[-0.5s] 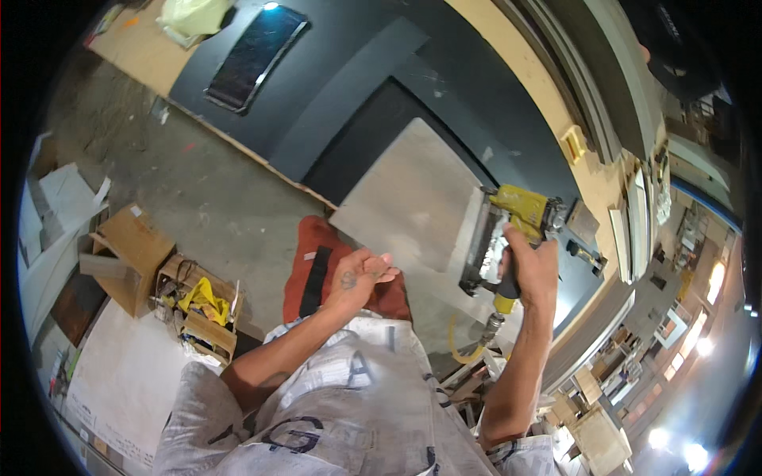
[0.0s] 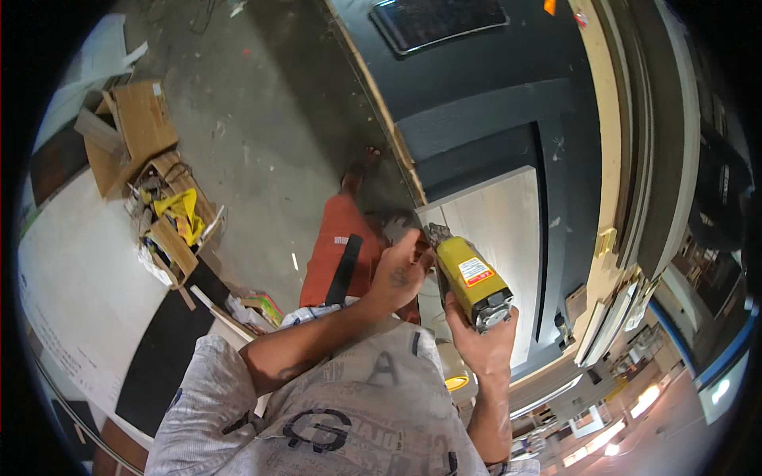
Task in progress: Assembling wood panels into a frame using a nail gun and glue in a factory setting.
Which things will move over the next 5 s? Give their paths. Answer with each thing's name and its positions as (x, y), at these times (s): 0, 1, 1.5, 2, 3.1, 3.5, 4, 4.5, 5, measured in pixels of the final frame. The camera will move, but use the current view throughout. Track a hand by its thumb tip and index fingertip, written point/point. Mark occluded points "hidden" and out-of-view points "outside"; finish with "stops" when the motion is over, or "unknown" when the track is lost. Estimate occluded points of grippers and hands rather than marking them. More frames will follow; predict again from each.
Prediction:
yellow pneumatic nail gun: (469, 278) (450, 268) (446, 265) (454, 256) (531, 230) (535, 224) (581, 193) (589, 194) (592, 197)
light grey wood panel: (498, 250) (506, 251) (503, 253) (508, 246) (491, 234) (502, 229) (465, 288) stops
left hand: (433, 253)/(430, 248) (435, 257)/(432, 240) (435, 256)/(431, 245) (439, 254)/(431, 250) (453, 217)/(468, 196) (450, 216)/(468, 194) (493, 199)/(506, 179) (488, 198)/(506, 178) (485, 201)/(514, 172)
right hand: (446, 305)/(463, 290) (438, 307)/(460, 282) (436, 308)/(458, 281) (446, 288)/(458, 280) (494, 267)/(499, 272) (494, 266)/(501, 273) (543, 237)/(542, 246) (547, 239)/(545, 244) (551, 237)/(547, 244)

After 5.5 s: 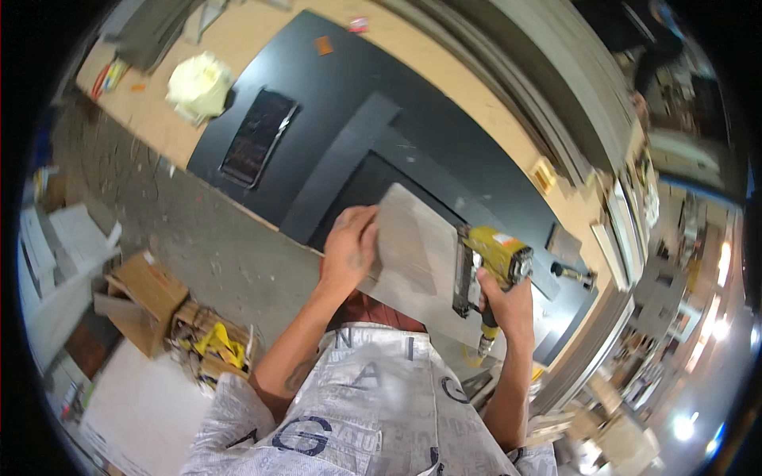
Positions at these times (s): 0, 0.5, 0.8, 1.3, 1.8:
yellow pneumatic nail gun: (491, 262) (573, 355) (564, 343) stops
light grey wood panel: (426, 271) (446, 281) (440, 278) (426, 266) (441, 270)
left hand: (371, 229)/(374, 209) (318, 251)/(301, 231) (324, 223)/(310, 205) (354, 203)/(335, 199) (292, 222)/(328, 201)
right hand: (480, 274)/(483, 276) (548, 348)/(558, 343) (551, 332)/(567, 329) (527, 324)/(533, 327) (566, 369)/(560, 348)

